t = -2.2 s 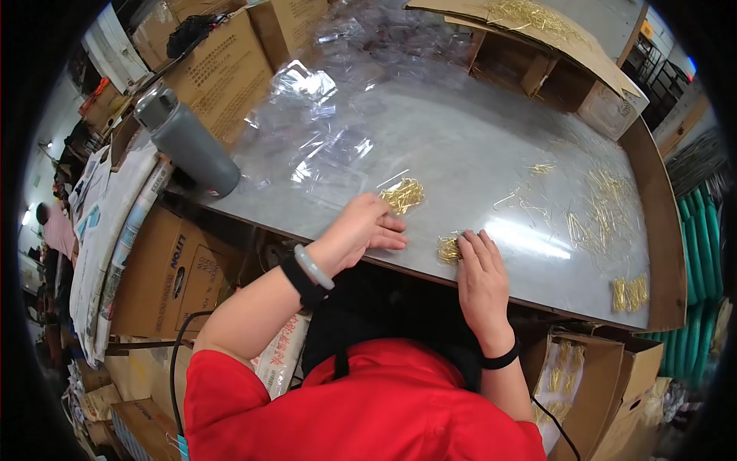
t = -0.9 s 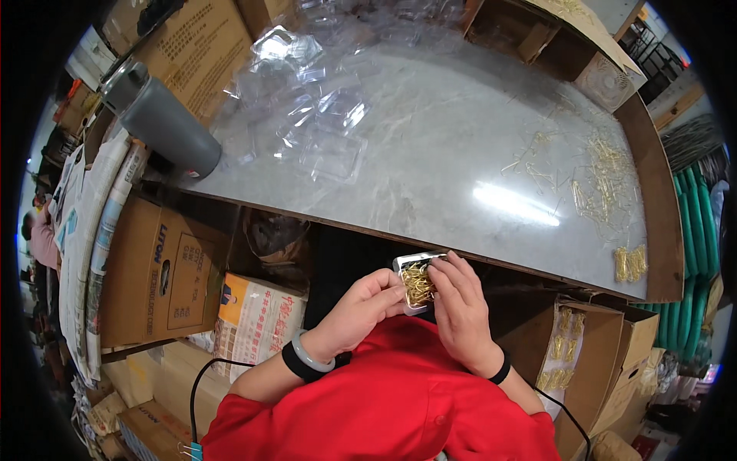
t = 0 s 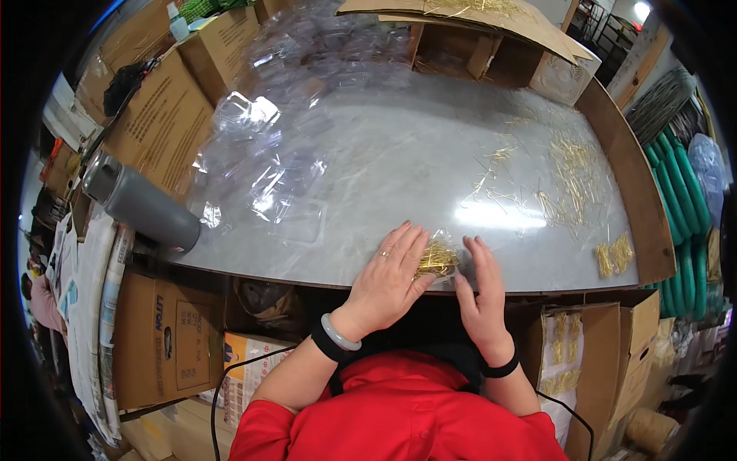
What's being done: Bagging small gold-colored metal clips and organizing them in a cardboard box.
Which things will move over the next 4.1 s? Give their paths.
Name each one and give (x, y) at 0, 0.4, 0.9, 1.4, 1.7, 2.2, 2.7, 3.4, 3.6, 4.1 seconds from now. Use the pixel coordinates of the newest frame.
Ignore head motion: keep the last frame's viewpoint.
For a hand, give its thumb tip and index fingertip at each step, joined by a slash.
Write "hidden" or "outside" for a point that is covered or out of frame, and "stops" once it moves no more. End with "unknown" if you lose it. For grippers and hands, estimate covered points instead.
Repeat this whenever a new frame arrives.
left hand: (428, 277)/(424, 231) (423, 271)/(422, 237) (433, 273)/(427, 234) (432, 276)/(422, 244) (431, 277)/(423, 241) (433, 276)/(424, 241) (429, 270)/(423, 241) (420, 260)/(422, 239) (422, 264)/(422, 241) (429, 269)/(428, 240)
right hand: (459, 277)/(470, 240) (448, 277)/(465, 241) (470, 253)/(473, 233) (459, 249)/(457, 234) (451, 256)/(445, 237) (462, 243)/(462, 231) (447, 240)/(445, 230) (452, 265)/(458, 258) (440, 284)/(445, 278) (452, 263)/(454, 257)

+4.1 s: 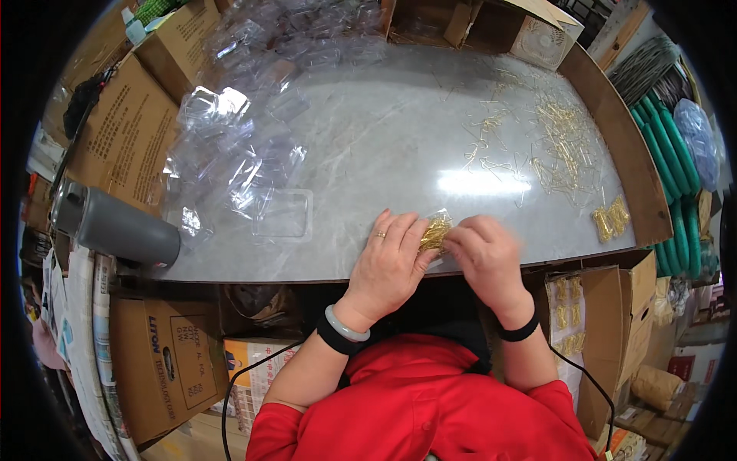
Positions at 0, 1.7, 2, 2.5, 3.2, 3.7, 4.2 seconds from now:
clear plastic tray of gold clips: (431, 235) (416, 245) (418, 237) (403, 237) (430, 217) (449, 207) (455, 209)
left hand: (429, 251)/(425, 220) (425, 257)/(414, 221) (427, 259)/(418, 212) (410, 266)/(401, 190) (376, 233)/(369, 181) (423, 247)/(408, 200) (442, 255)/(419, 207)
right hand: (453, 242)/(455, 236) (430, 237)/(432, 224) (434, 221)/(431, 214) (391, 263)/(406, 212) (424, 234)/(440, 195) (439, 226)/(460, 185) (493, 204)/(495, 182)

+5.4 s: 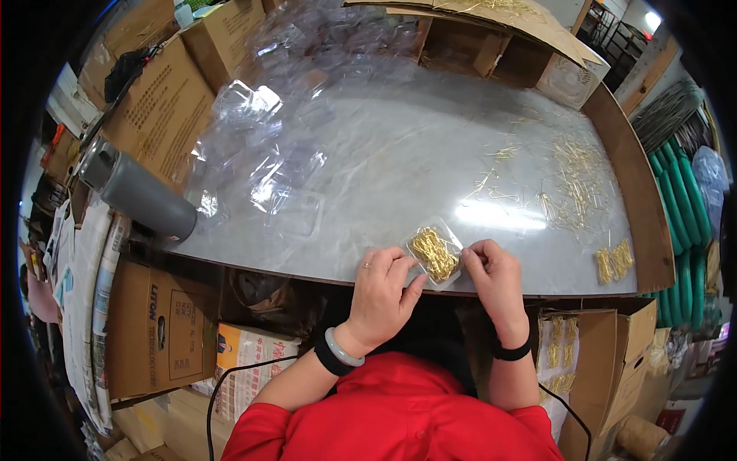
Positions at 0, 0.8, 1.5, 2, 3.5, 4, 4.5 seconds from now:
clear plastic tray of gold clips: (434, 254) (423, 259) (424, 261) (419, 262) (418, 263) (414, 268) (422, 266)
left hand: (422, 278)/(411, 255) (432, 282)/(415, 237) (427, 283)/(417, 239) (426, 286)/(415, 235) (416, 289)/(397, 242) (412, 304)/(389, 235) (420, 296)/(400, 231)
right hand: (464, 253)/(467, 255) (447, 234)/(448, 232) (441, 236)/(442, 234) (452, 240)/(451, 235) (424, 262)/(432, 238) (403, 271)/(415, 240) (433, 255)/(434, 239)

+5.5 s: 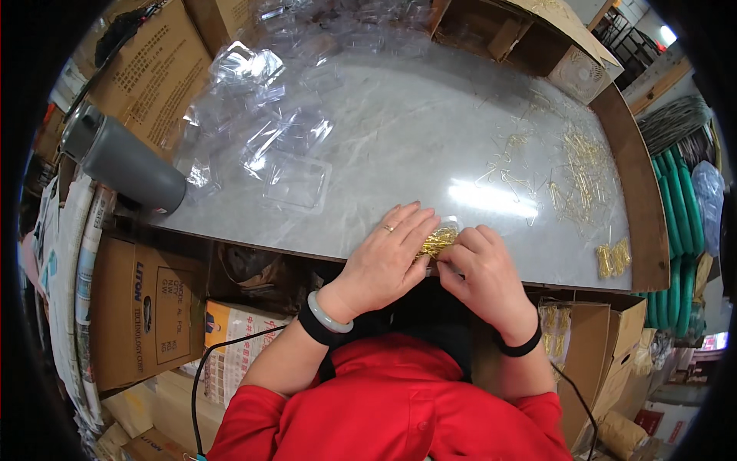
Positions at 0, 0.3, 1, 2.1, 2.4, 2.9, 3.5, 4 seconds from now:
clear plastic tray of gold clips: (438, 241) (440, 245) (437, 248) (456, 235) (468, 238) (464, 240) (462, 242) (467, 245)
left hand: (420, 257)/(434, 220) (423, 259)/(438, 225) (426, 261)/(432, 232) (424, 250)/(419, 200) (452, 243)/(459, 207) (445, 241)/(456, 211) (444, 244)/(458, 219) (454, 263)/(462, 224)
right hand: (446, 263)/(451, 260) (461, 256)/(461, 250) (429, 273)/(454, 228) (462, 256)/(468, 220) (467, 259)/(490, 213) (499, 240)/(503, 213) (486, 241)/(483, 228) (495, 227)/(500, 207)

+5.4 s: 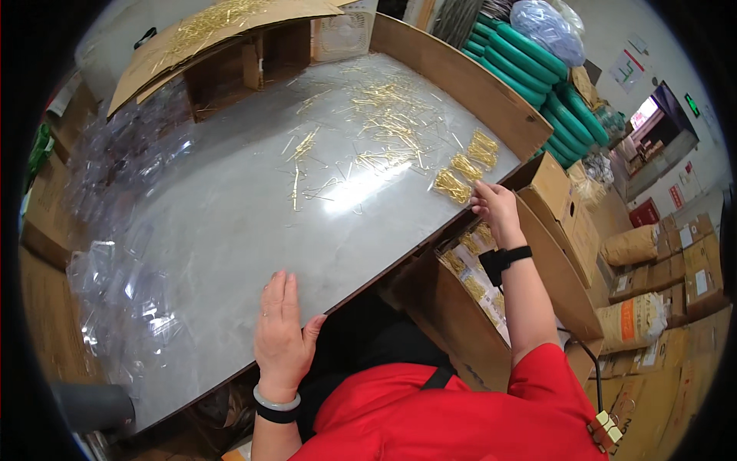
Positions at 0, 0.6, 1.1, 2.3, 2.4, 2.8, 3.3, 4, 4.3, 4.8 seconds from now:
clear plastic tray of gold clips: (453, 187) (454, 188) (522, 241) (518, 312) (518, 313) (529, 308) stops
clear plastic tray of gold clips: (466, 168) (469, 172) (536, 218) (529, 299) (529, 300) (535, 297) stops
clear plastic tray of gold clips: (480, 154) (480, 154) (480, 154) (480, 154) (480, 154) (480, 154) (477, 157) (493, 172) (542, 262) (509, 341)
clear plastic tray of gold clips: (485, 142) (485, 142) (485, 142) (485, 142) (485, 142) (485, 142) (485, 142) (504, 158) (552, 238) (522, 321)
left hand: (323, 314)/(289, 276) (321, 314)/(290, 280) (307, 310)/(278, 278) (279, 303)/(261, 276) (280, 302)/(262, 276) (293, 307)/(272, 280) (305, 310)/(279, 287) (306, 310)/(279, 284) (290, 310)/(267, 284) (277, 303)/(261, 277)
right hand: (477, 181)/(472, 187) (478, 184)/(477, 191) (545, 239)/(542, 243) (531, 312)/(529, 319) (532, 312)/(530, 319) (550, 282)/(548, 286) (496, 154)/(497, 166) (511, 169)/(509, 172) (556, 258)/(555, 265) (521, 338)/(522, 342)

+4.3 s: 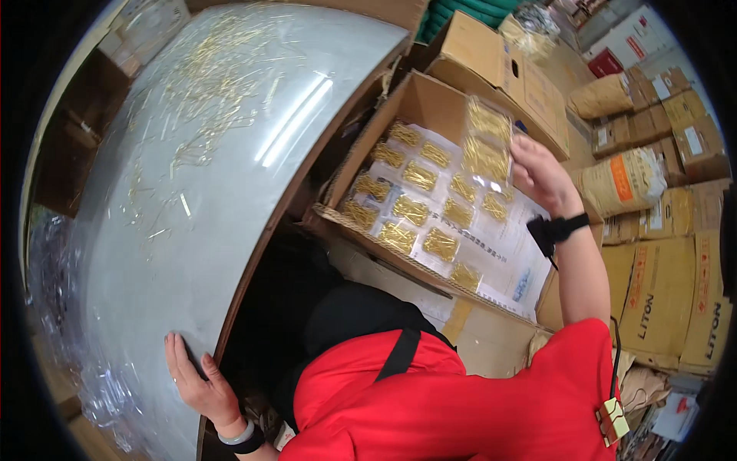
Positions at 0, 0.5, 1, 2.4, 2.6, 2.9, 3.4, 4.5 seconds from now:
clear plastic tray of gold clips: (486, 160) (484, 256) (476, 257) stops
clear plastic tray of gold clips: (489, 122) (491, 229) (490, 231) (489, 227) (490, 227) (489, 228) (488, 231) (493, 233)
right hand: (509, 143)/(511, 153) (500, 244)/(502, 249) (494, 248)/(494, 255) (501, 241)/(499, 247) (505, 233)/(503, 239) (506, 233)/(505, 238) (503, 237)/(502, 241) (505, 240)/(505, 246)

